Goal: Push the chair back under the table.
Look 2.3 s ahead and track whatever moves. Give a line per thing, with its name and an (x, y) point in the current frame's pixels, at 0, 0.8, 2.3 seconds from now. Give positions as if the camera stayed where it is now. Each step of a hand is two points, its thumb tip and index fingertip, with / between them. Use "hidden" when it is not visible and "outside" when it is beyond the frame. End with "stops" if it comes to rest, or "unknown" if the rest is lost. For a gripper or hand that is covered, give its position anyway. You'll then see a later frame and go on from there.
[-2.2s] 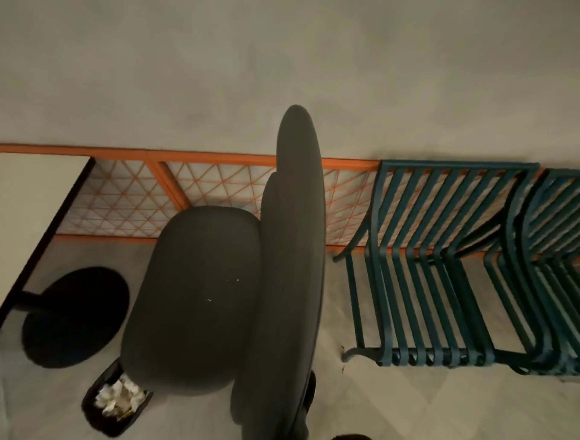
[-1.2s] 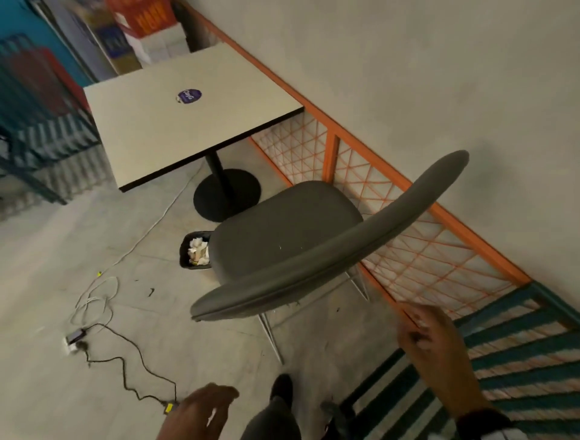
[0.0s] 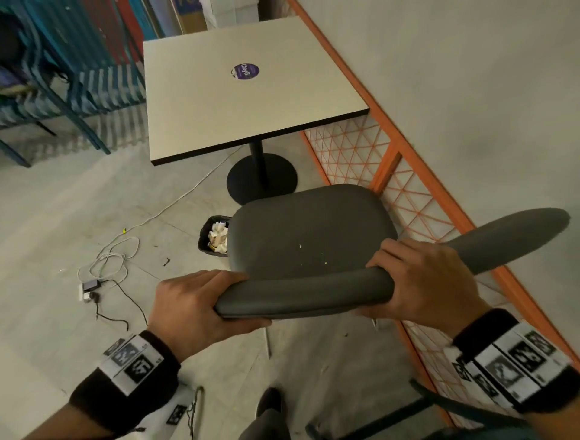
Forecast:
gray padded chair: (326, 260) (299, 182) (286, 170)
left hand: (269, 327)/(249, 288) (244, 160)/(225, 152) (234, 131)/(220, 138)
right hand: (351, 309)/(381, 279) (302, 152)/(327, 142) (294, 132)/(315, 116)

